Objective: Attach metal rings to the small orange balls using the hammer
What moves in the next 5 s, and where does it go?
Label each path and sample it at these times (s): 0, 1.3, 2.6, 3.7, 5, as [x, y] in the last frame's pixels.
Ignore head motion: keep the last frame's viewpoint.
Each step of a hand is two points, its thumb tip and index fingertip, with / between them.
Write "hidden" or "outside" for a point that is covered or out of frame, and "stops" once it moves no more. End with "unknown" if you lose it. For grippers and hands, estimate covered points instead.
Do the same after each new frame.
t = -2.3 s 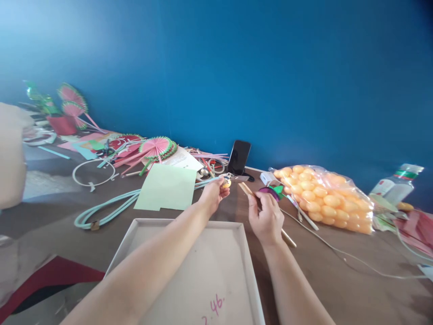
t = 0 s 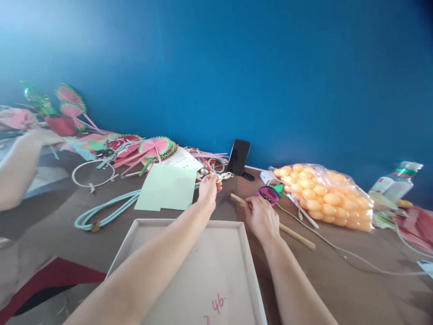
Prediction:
small orange ball with metal cap: [218, 181] [224, 185] [226, 186] stops
left hand: [216, 173]/[216, 175] [224, 176]/[223, 178] [226, 177]/[226, 180] stops
right hand: [244, 204]/[246, 203] [272, 190]/[271, 191] [266, 196]/[266, 196] [266, 196]/[266, 197] [268, 189]/[271, 189]

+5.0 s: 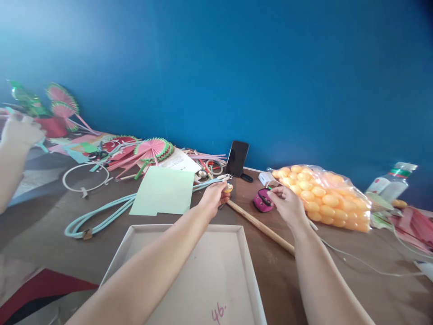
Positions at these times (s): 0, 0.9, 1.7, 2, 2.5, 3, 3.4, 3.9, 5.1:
small orange ball with metal cap: [228, 190] [230, 189] [231, 191] [235, 189] [238, 191] stops
left hand: [226, 180]/[227, 184] [226, 181]/[228, 185] [229, 183]/[231, 186] [231, 183]/[236, 186] [235, 184]/[240, 184] [236, 185]/[240, 183] [236, 186]/[241, 184] [236, 186]/[241, 184] [237, 185]/[241, 188]
right hand: [267, 191]/[270, 192] [248, 190]/[247, 191] [246, 192]/[245, 194] [246, 195]/[244, 192] [246, 193]/[244, 195] stops

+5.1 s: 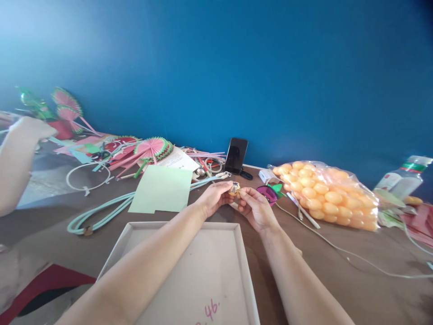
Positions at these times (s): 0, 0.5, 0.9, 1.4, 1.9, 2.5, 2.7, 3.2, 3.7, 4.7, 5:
wooden-handled hammer: [256, 222] [256, 222] [256, 222] [256, 222] [256, 222] [256, 222] [256, 222] [256, 222] [258, 224] [260, 207] [259, 206]
small orange ball with metal cap: [235, 190] [234, 190] [235, 190] [235, 191] [233, 189] [236, 191] [236, 191] [231, 190] [224, 185] stops
left hand: [233, 183]/[238, 185] [234, 183]/[237, 187] [234, 182]/[237, 187] [236, 183]/[238, 188] [232, 180]/[237, 187] [236, 182]/[240, 187] [237, 183]/[241, 187] [230, 180]/[234, 186] [221, 177]/[223, 181] stops
right hand: [241, 191]/[241, 194] [241, 192]/[241, 193] [241, 192]/[241, 194] [238, 192]/[241, 195] [242, 191]/[242, 194] [242, 193]/[242, 193] [241, 194]/[242, 191] [236, 193]/[238, 196] [237, 207]/[238, 205] [247, 191]/[249, 191] [247, 192]/[247, 191]

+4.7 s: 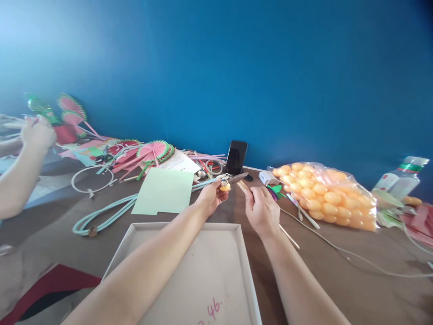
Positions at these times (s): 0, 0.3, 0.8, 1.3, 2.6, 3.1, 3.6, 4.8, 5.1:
wooden-handled hammer: [260, 207] [260, 206] [264, 210] [265, 217] [257, 221] stops
small orange ball with metal cap: [225, 186] [225, 186] [219, 184] [214, 182] [220, 185] [220, 185] [222, 184] [226, 186] [226, 186]
left hand: [220, 180]/[225, 183] [220, 179]/[226, 183] [214, 178]/[218, 181] [209, 175]/[213, 179] [216, 178]/[220, 180] [216, 177]/[220, 181] [217, 178]/[222, 181] [221, 179]/[226, 183] [222, 178]/[226, 183]
right hand: [247, 192]/[249, 192] [247, 192]/[248, 192] [246, 193]/[247, 193] [238, 204]/[241, 204] [267, 201]/[262, 199] [266, 193]/[263, 191] [270, 187]/[269, 187] [255, 207]/[250, 204] [254, 208]/[252, 208]

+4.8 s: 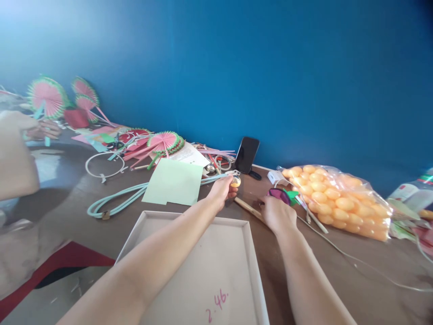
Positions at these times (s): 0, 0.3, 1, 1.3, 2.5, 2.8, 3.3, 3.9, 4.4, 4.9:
small orange ball with metal cap: [235, 182] [236, 182] [236, 183] [237, 183] [237, 185] [238, 184] [244, 186] [245, 188] stops
left hand: [232, 175]/[236, 179] [232, 174]/[236, 179] [233, 175]/[236, 181] [233, 176]/[237, 181] [234, 176]/[236, 182] [234, 177]/[237, 182] [243, 178]/[245, 182] [245, 179]/[245, 185] stops
right hand: [264, 205]/[258, 202] [262, 207]/[260, 207] [259, 202]/[254, 198] [254, 202]/[251, 201] [261, 189]/[262, 188] [260, 188]/[262, 188] [253, 191]/[253, 187] [252, 191]/[253, 189] [252, 191]/[253, 191] [252, 191]/[253, 193]

